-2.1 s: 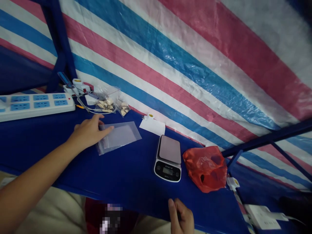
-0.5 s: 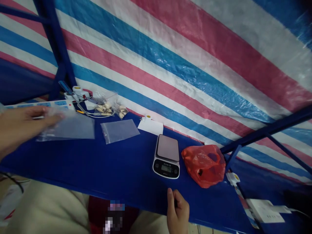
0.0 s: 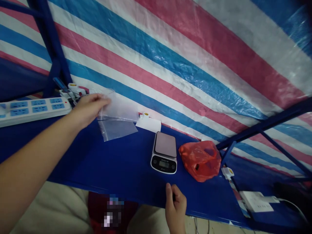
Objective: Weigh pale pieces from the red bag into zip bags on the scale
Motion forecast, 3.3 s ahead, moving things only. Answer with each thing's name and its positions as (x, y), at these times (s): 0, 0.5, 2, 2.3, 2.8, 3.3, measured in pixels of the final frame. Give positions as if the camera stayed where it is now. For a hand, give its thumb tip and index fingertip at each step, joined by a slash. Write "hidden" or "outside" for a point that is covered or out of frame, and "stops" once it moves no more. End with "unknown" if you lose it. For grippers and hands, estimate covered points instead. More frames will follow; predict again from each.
empty clear zip bags: (117, 108) (119, 128) (138, 136) stops
pair of clear zip bags: (103, 102) (103, 102) (109, 101) (109, 100) (105, 102) hidden
left hand: (112, 101)/(109, 101) (111, 123)/(106, 118) (116, 106)/(102, 93) (115, 104)/(104, 91) (115, 101)/(105, 87) unknown

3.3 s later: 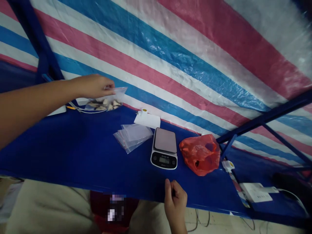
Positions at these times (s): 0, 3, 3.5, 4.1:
pair of clear zip bags: hidden (199, 181) (219, 189) hidden
zip bag of pale pieces: hidden (148, 195) (182, 170) (169, 175)
right hand: (168, 182)/(171, 197) (208, 175)/(202, 168) (215, 187)/(210, 185) unknown

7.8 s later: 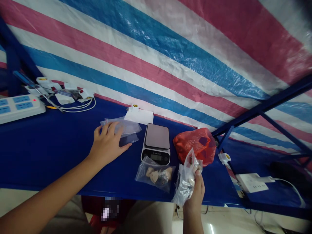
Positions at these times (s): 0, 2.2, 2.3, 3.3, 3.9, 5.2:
pair of clear zip bags: (187, 178) (219, 184) (219, 183) hidden (202, 141) (196, 143)
empty clear zip bag: (123, 138) (112, 143) stops
red plastic bag: (195, 146) (195, 146) (195, 146) (196, 153) (192, 149) (193, 152)
left hand: (130, 141)/(125, 130) (199, 159)/(211, 154) (199, 160)/(211, 156) (199, 142)/(203, 135) (188, 132)/(190, 125) (188, 133)/(192, 134)
right hand: (197, 170)/(196, 165) (205, 175)/(203, 164) (205, 175)/(203, 164) unknown

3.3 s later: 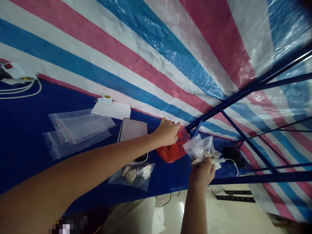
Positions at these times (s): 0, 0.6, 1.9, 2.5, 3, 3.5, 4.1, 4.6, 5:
pair of clear zip bags: hidden (179, 135) (173, 137) (175, 136) (190, 133) (111, 156) outside outside outside
left hand: (176, 136)/(179, 130) (166, 127)/(168, 120) (166, 128)/(170, 129) (169, 128)/(170, 125) (173, 127)/(170, 112) (90, 151)/(90, 135) outside outside outside

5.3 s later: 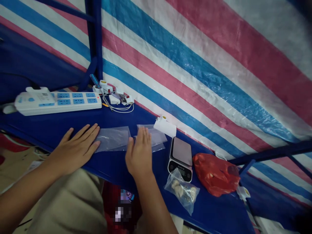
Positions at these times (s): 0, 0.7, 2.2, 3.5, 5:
pair of clear zip bags: (111, 139) (109, 137) (96, 130) (103, 132) (126, 131)
zip bag of pale pieces: (182, 191) (182, 191) (182, 191) (182, 191) (191, 190)
left hand: (97, 142)/(102, 127) (98, 145)/(100, 129) (80, 133)/(82, 125) (94, 125)/(91, 118) (158, 150)/(143, 160)
right hand: (130, 140)/(138, 128) (108, 142)/(123, 129) (108, 141)/(118, 128) (133, 143)/(136, 132) (200, 196)/(205, 193)

